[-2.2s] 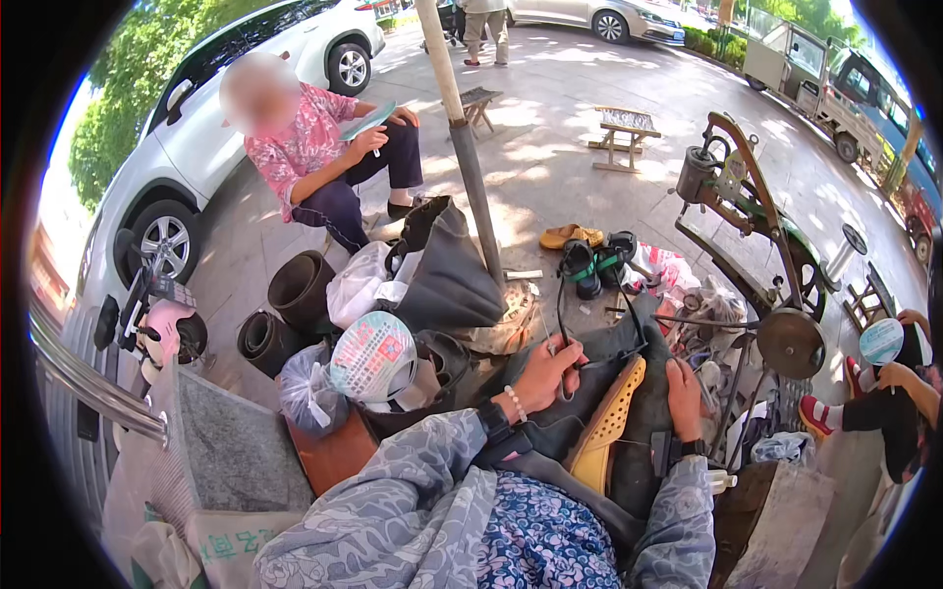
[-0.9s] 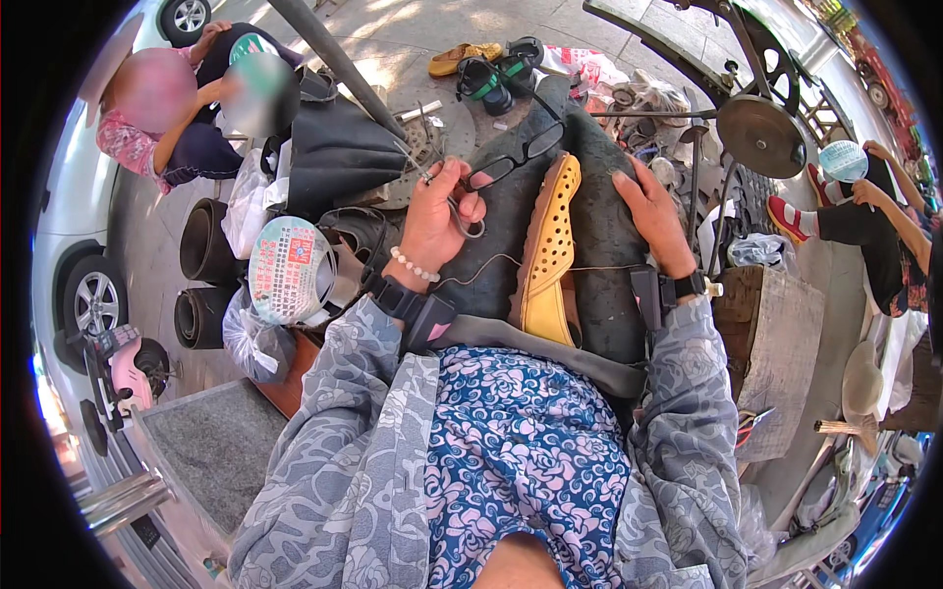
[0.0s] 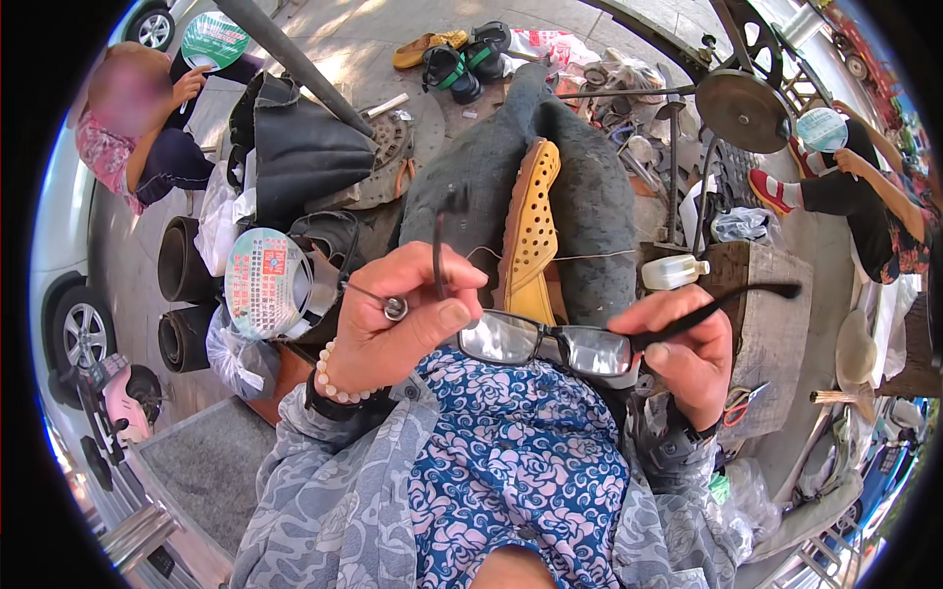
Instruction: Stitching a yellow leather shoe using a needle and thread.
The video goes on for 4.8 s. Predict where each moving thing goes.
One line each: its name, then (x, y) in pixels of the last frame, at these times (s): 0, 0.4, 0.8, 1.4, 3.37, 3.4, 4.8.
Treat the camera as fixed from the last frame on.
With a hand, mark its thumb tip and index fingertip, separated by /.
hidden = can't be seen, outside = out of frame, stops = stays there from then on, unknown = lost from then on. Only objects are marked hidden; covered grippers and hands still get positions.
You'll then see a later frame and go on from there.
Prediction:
yellow leather shoe: (529, 236) (529, 236) (529, 236) (529, 236) (535, 218) (536, 211) (602, 186)
metal stitching awl: (392, 308) (286, 534) (328, 529) (396, 516) (443, 254) (439, 252) (548, 240)
black-framed eyeglasses: (548, 343) (567, 491) (609, 540) hidden hidden hidden hidden
left hand: (464, 313)/(475, 288) (410, 562)/(420, 500) outside outside (487, 257)/(496, 205) (485, 256)/(493, 200) (589, 278)/(611, 209)
right hand: (643, 357)/(646, 327) (706, 513)/(709, 497) (711, 556)/(765, 545) (770, 572)/(824, 546) (560, 202)/(545, 188) (561, 197)/(544, 181) (658, 233)/(618, 184)

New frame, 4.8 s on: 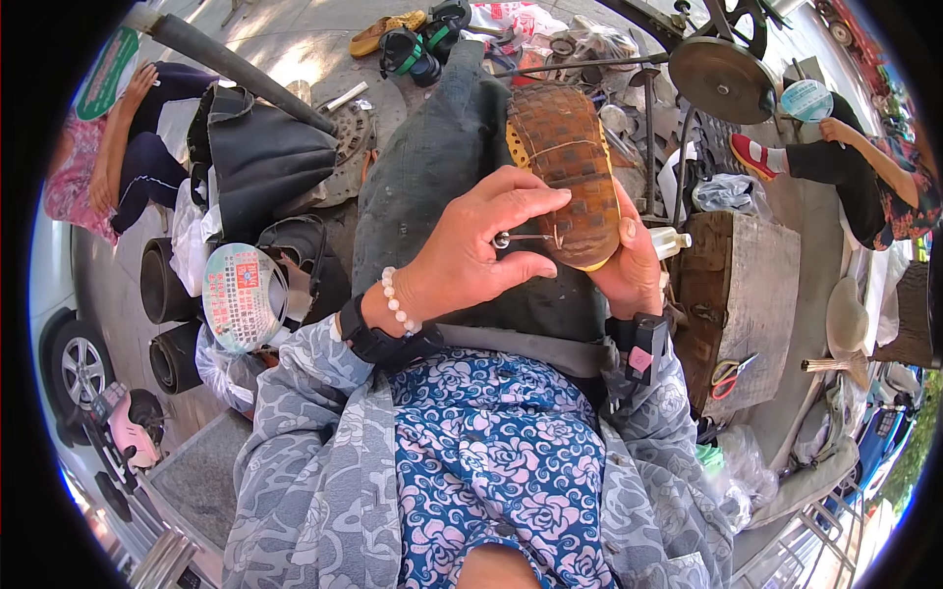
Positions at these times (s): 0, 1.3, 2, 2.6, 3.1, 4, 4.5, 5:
yellow leather shoe: (563, 174) (674, 258) (569, 186) (558, 188) (560, 192) (640, 237) (657, 260) (644, 238)
metal stitching awl: (505, 239) (591, 241) (608, 236) (613, 235) (617, 229) (588, 184) (599, 211) (592, 213)
scissors with red and yellow handles: (731, 375) (734, 375) (735, 349) (699, 317) (716, 304) (724, 355) (731, 388) (718, 378)
left hand: (552, 275)/(571, 201) (610, 249)/(615, 244) (613, 248)/(630, 239) (610, 239)/(618, 233) (621, 237)/(624, 231) (606, 183)/(615, 175) (614, 219)/(608, 213) (612, 225)/(603, 215)
right hand: (627, 222)/(584, 166) (706, 379)/(717, 376) (705, 355)/(726, 324) (669, 344)/(687, 300) (688, 323)/(694, 283) (703, 337)/(706, 333) (715, 382)/(720, 392) (695, 378)/(703, 378)

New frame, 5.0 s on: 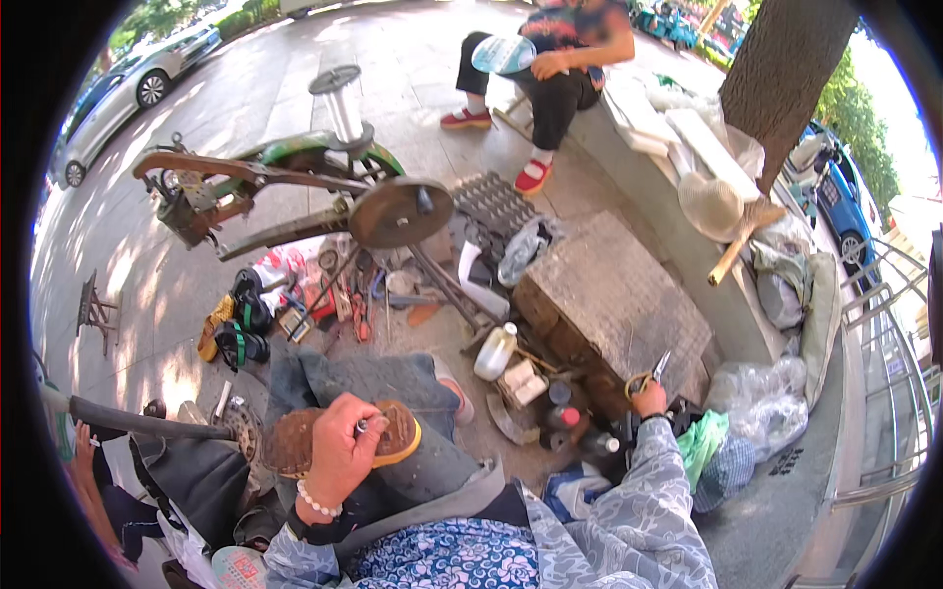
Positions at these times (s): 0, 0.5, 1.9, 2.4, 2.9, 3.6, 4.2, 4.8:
yellow leather shoe: (371, 436) (366, 431) (346, 436) stops
metal stitching awl: (362, 426) (355, 430) (312, 435) (317, 433) hidden hidden (313, 436) (314, 438)
left hand: (382, 421)/(372, 419) (356, 432)/(350, 427) (313, 433)/(309, 426) (315, 433)/(311, 430) unknown
right hand: (637, 392)/(643, 384) (524, 360)/(533, 333) unknown

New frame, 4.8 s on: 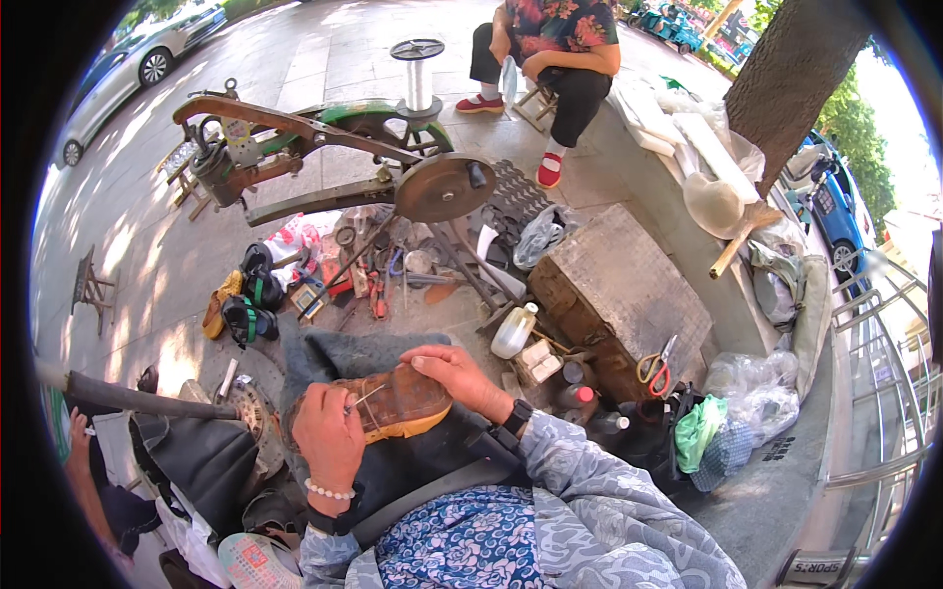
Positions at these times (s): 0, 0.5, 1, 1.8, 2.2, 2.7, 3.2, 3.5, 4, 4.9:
metal stitching awl: (351, 408) (358, 404) (352, 406) (352, 411) (367, 403) (370, 401) (378, 394) (378, 393) (381, 403) (352, 409)
left hand: (348, 403)/(342, 397) (358, 404)/(352, 397) (351, 403)/(347, 399) (353, 405)/(347, 399) (365, 403)/(356, 401) (369, 407)/(359, 398) (374, 402)/(365, 394) (374, 402)/(366, 395) (371, 407)/(365, 400) (349, 406)/(344, 401)
right hand: (414, 361)/(400, 360) (425, 359)/(408, 358) (418, 359)/(403, 359) (622, 204)/(633, 162) (554, 239)/(576, 171) (513, 278)/(528, 220) (526, 293)/(534, 241) (517, 303)/(523, 255) (522, 301)/(537, 246) (583, 283)/(601, 163)

